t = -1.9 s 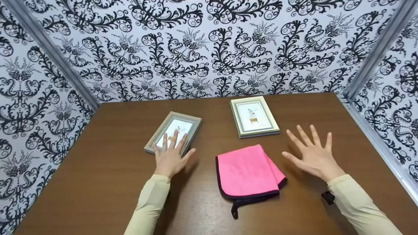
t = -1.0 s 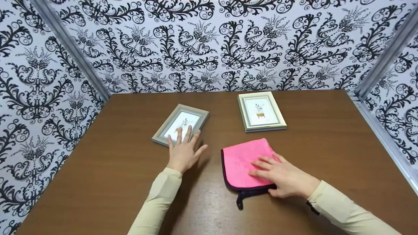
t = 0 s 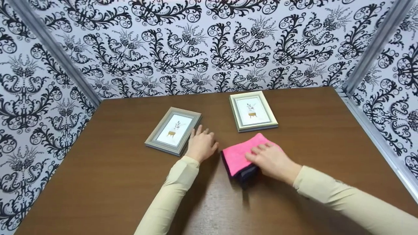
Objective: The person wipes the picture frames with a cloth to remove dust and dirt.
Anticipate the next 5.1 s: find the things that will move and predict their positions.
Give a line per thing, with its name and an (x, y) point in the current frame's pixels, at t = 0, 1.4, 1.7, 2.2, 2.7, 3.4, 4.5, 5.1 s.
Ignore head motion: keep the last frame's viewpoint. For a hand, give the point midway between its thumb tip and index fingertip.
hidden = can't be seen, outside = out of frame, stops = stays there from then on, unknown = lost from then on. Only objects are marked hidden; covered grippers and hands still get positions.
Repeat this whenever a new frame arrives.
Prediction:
pink cloth with black trim: (247, 155) (283, 116) (280, 113) (273, 114) (264, 112) (247, 117) (234, 118) (248, 116)
cream-gold picture frame: (253, 112) (251, 116) (249, 122) (244, 136) (242, 146) (242, 151) stops
left hand: (217, 142) (243, 137) (240, 145) (239, 162) (235, 171) (232, 175) stops
right hand: (256, 160) (300, 116) (298, 116) (289, 116) (278, 112) (247, 127) (237, 128) (253, 129)

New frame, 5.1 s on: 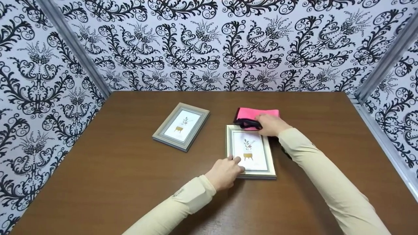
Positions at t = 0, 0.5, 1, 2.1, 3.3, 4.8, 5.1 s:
pink cloth with black trim: (256, 117) (239, 118) (233, 120) (233, 123) (256, 124) (264, 118) (265, 122)
right hand: (260, 130) (243, 132) (238, 130) (236, 137) (254, 140) (263, 127) (263, 135)

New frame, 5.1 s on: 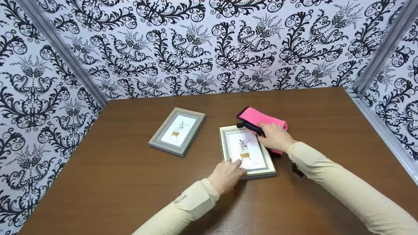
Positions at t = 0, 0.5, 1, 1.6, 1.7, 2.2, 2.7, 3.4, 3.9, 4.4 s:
pink cloth with black trim: (261, 122) (269, 144) (268, 140) (260, 121) (258, 119) (262, 124) (267, 152) (260, 135) (260, 127) (264, 148)
cream-gold picture frame: (247, 151) (244, 150) (244, 150) (247, 151) (247, 151) (247, 151) (240, 144) (245, 154) (249, 153) (238, 142)
right hand: (260, 135) (269, 160) (267, 156) (260, 135) (259, 131) (262, 141) (271, 170) (266, 146) (263, 137) (271, 161)

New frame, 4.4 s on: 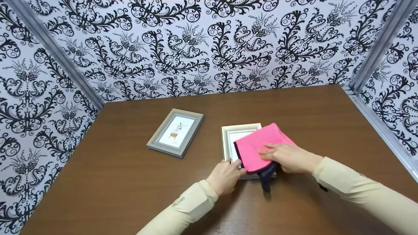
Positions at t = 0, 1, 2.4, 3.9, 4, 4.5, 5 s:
pink cloth with black trim: (263, 148) (257, 128) (239, 133) (237, 140) (244, 138) (260, 142) (260, 144)
cream-gold picture frame: (236, 142) (248, 152) (253, 162) (255, 163) (255, 164) (234, 145) (233, 144)
right hand: (271, 160) (262, 139) (245, 147) (245, 155) (251, 154) (262, 162) (261, 161)

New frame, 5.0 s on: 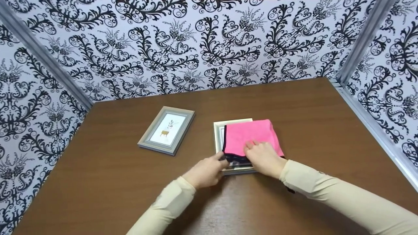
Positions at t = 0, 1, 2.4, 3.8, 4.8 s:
pink cloth with black trim: (251, 138) (251, 138) (249, 137) (257, 145) (238, 146)
cream-gold picture frame: (225, 140) (225, 145) (223, 145) (228, 144) (238, 127)
left hand: (227, 172) (219, 132) (218, 145) (218, 138) (220, 124)
right hand: (252, 155) (251, 154) (248, 152) (253, 156) (234, 164)

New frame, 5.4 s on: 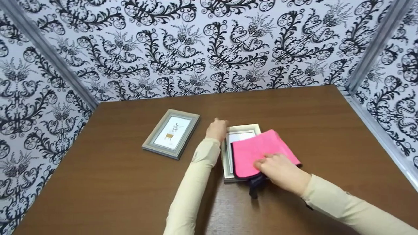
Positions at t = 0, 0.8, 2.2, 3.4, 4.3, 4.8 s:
pink cloth with black trim: (262, 153) (247, 155) (245, 165) (228, 191) (249, 189) (229, 190)
cream-gold picture frame: (235, 142) (243, 134) (243, 139) (245, 150) stops
right hand: (262, 170) (252, 171) (249, 179) (233, 205) (257, 198) (233, 198)

